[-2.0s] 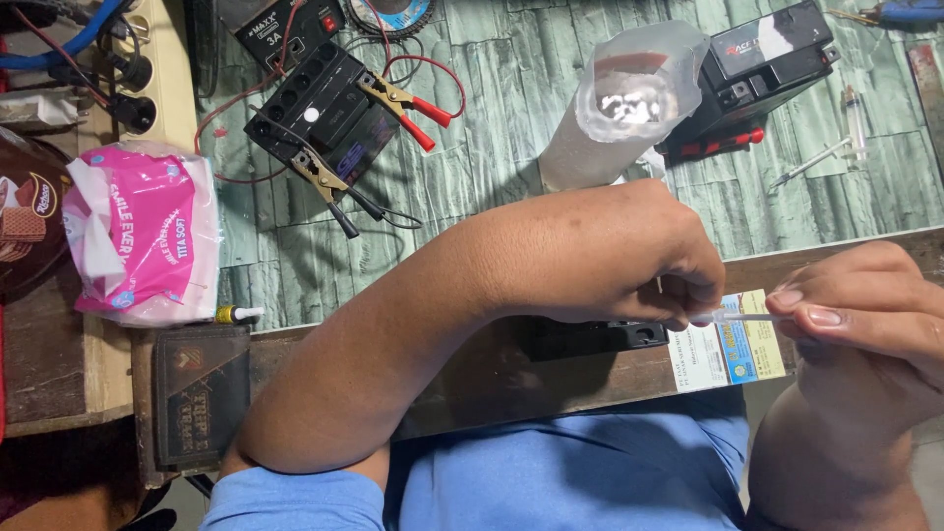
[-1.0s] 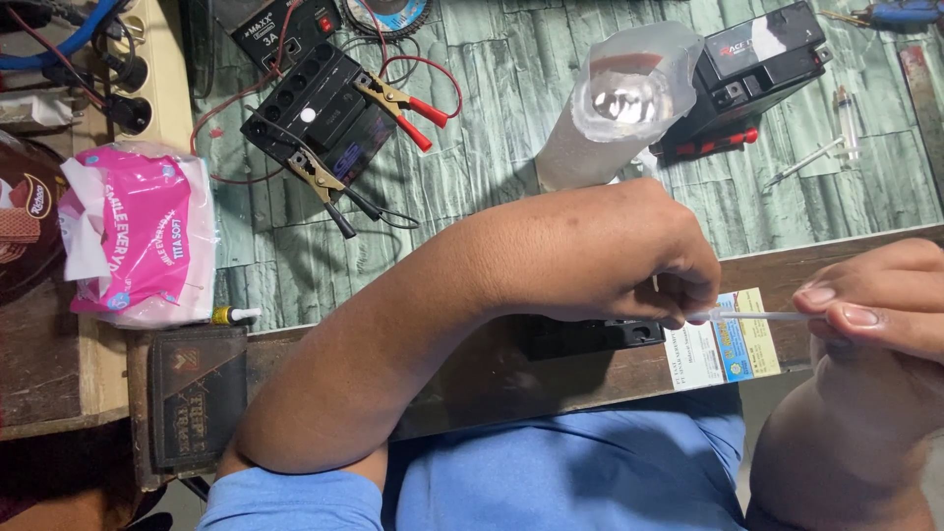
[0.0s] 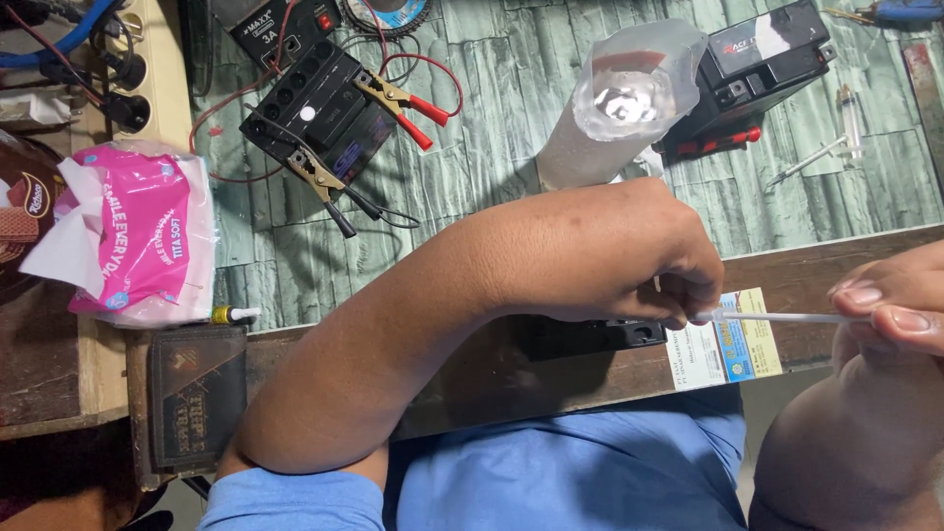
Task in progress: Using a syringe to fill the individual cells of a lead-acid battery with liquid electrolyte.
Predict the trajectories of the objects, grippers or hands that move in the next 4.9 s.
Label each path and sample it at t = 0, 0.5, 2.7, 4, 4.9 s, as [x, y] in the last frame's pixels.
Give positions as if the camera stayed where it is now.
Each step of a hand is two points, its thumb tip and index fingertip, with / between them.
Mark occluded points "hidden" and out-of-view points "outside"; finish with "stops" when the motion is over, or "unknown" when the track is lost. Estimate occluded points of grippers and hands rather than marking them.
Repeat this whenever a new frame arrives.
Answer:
thin clear syringe with white plunger: [718, 314] [720, 314] [831, 35] outside outside
left hand: [684, 319]/[693, 318] [687, 323]/[696, 320] [776, 77]/[830, 0] outside outside
right hand: [876, 315]/[883, 327] [873, 300]/[894, 313] [839, 44]/outside outside outside

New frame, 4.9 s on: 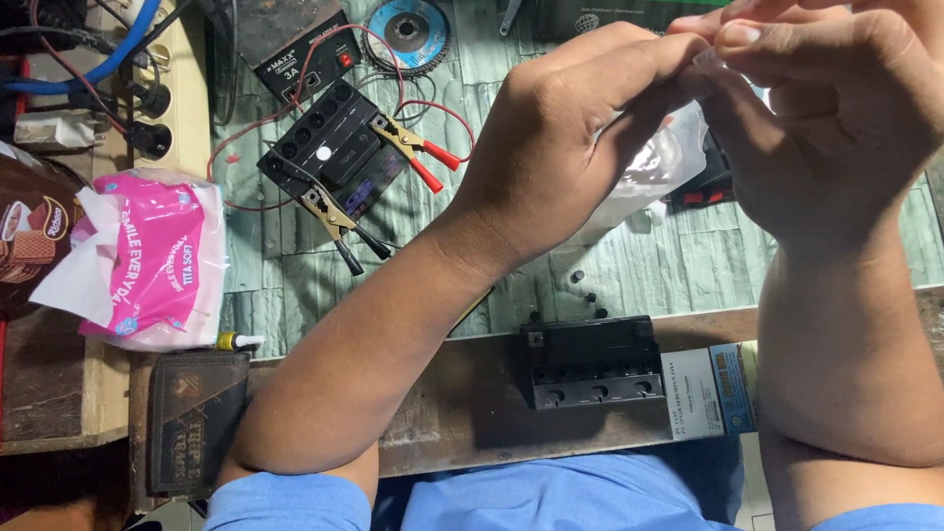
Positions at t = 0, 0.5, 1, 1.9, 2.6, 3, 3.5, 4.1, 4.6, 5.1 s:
thin clear syringe with white plunger: [706, 62] [830, 132] [850, 397] [752, 394] [708, 385] [701, 379] [703, 373] stops
left hand: [699, 89]/[717, 49] [762, 167]/[784, 134] [803, 395]/[831, 397] [714, 391]/[703, 393] [698, 391]/[676, 379] [690, 382]/[677, 378] [674, 377]/[681, 383] stops
right hand: [694, 65]/[753, 57] [793, 148]/[878, 110] [921, 365]/[868, 360] [768, 395]/[795, 387] [720, 398]/[741, 389] [724, 387]/[743, 385] [736, 372]/[761, 381] [764, 376]/[788, 386] [794, 374]/[812, 388] [832, 381]/[837, 396]

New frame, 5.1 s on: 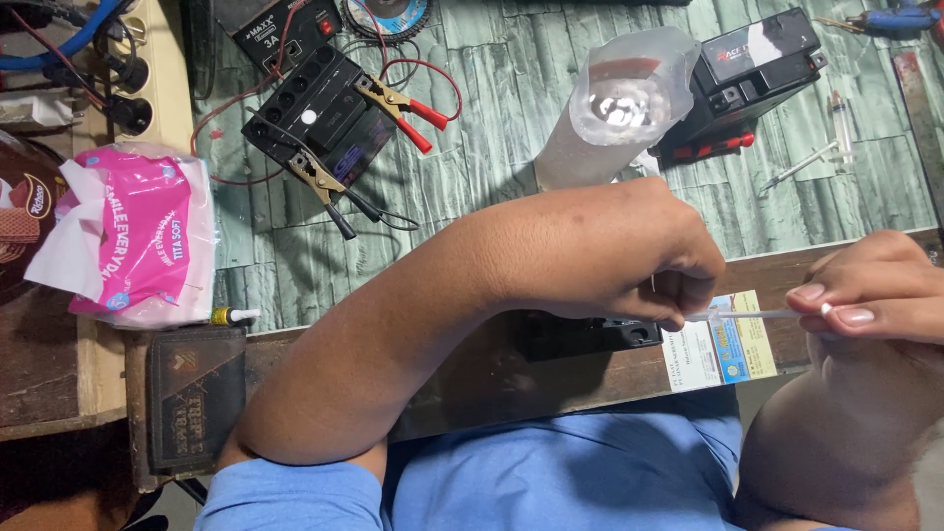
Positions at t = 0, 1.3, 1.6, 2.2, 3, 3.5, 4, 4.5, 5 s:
thin clear syringe with white plunger: [711, 314] [714, 316] [716, 318] [716, 318] [721, 315] [781, 303] [840, 56] outside outside
left hand: [672, 320]/[679, 319] [669, 326]/[680, 324] [671, 324]/[679, 325] [672, 323]/[675, 328] [677, 318]/[677, 321] [730, 307]/[711, 305] [783, 102]/[821, 34] [721, 17]/outside [711, 6]/outside
right hand: [832, 312]/[837, 326] [879, 309]/[900, 322] [900, 300]/[880, 328] [903, 311]/[880, 327] [908, 319]/[884, 322] unknown

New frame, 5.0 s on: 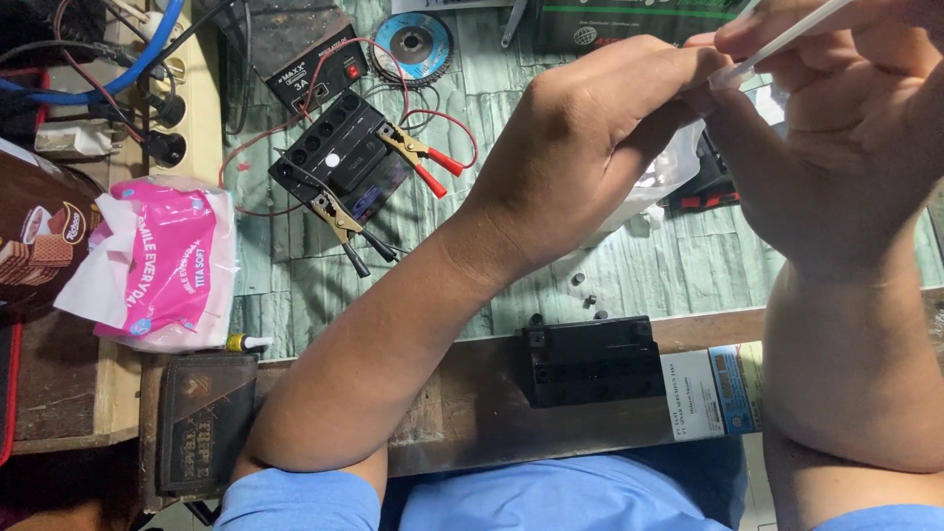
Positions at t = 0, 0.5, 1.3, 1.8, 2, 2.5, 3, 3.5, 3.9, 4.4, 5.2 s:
thin clear syringe with white plunger: [729, 75] [728, 75] [732, 75] [899, 274] [843, 334] [758, 371] [758, 367] [720, 360] [714, 359] [718, 363] [723, 363]
left hand: [709, 96]/[722, 73] [713, 97]/[724, 79] [714, 100]/[722, 85] [838, 291]/[879, 276] [805, 364]/[795, 363] [762, 388]/[724, 373] [743, 382]/[729, 371] [712, 375]/[722, 363] [697, 377]/[727, 365] [698, 378]/[718, 368] [699, 377]/[717, 371]
right hand: [682, 68]/outside [692, 81]/[812, 33] [715, 57]/[780, 65] [882, 254]/[901, 230] [882, 336]/[888, 338] [744, 359]/[820, 373] [748, 354]/[822, 375] [720, 357]/[782, 357] [757, 377]/[785, 353] [754, 356]/[795, 368] [806, 355]/[860, 370]

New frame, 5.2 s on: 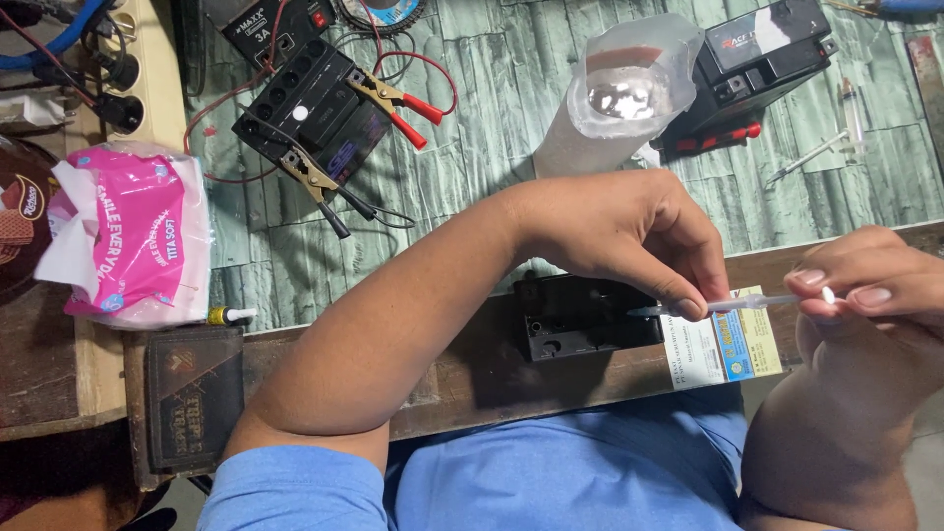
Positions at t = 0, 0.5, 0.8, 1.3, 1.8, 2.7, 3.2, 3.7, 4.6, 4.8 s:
thin clear syringe with white plunger: [723, 305] [725, 305] [727, 306] [731, 306] [734, 306] [747, 303] [802, 296] [853, 38] outside outside
left hand: [698, 319]/[717, 311] [697, 318]/[716, 311] [694, 320]/[713, 313] [691, 320]/[715, 310] [689, 320]/[713, 309] [692, 320]/[714, 313] [732, 316]/[763, 310] [781, 95]/[828, 27] [703, 15]/outside [701, 20]/outside
right hand: [809, 293]/[866, 304] [844, 292]/[896, 298] [855, 298]/[881, 302] [880, 281]/[862, 283] [905, 290]/[896, 284] [932, 291]/[915, 271] unknown

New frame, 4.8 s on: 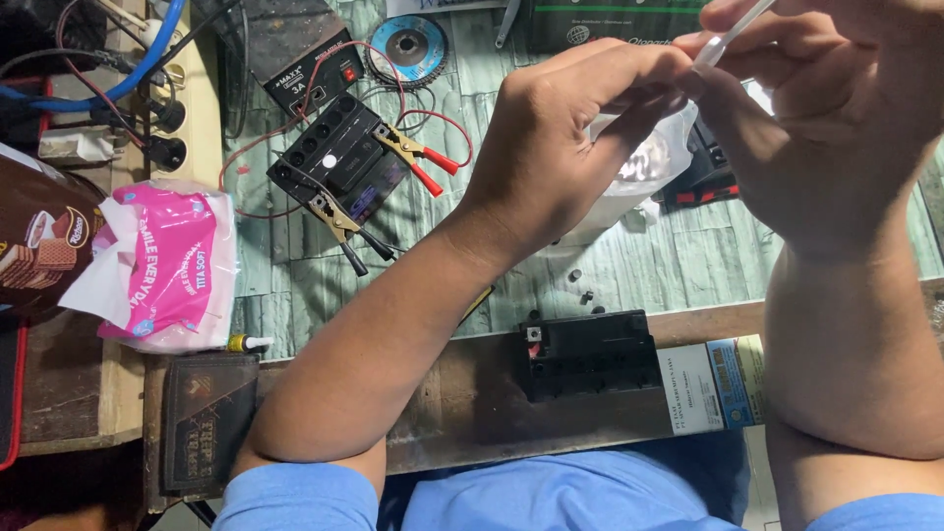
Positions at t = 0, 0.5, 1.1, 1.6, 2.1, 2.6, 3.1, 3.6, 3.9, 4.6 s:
thin clear syringe with white plunger: [708, 56] [706, 56] [704, 61] [877, 313] [778, 367] [740, 361] [704, 358] [707, 354] stops
left hand: [689, 103]/[694, 67] [687, 93]/[693, 66] [689, 103]/[692, 60] [805, 326]/[833, 307] [745, 381]/[735, 376] [734, 373]/[696, 356] [676, 362]/[677, 359] [695, 366]/[706, 360] [698, 371]/[702, 356] [698, 369]/[700, 355]
right hand: [678, 78]/outside [680, 70]/[759, 27] [687, 72]/[738, 39] [933, 308]/[911, 275] [821, 360]/[856, 370] [772, 367]/[800, 358] [726, 363]/[751, 350] [724, 356]/[756, 346] [737, 350]/[768, 351] [752, 345]/[783, 358]

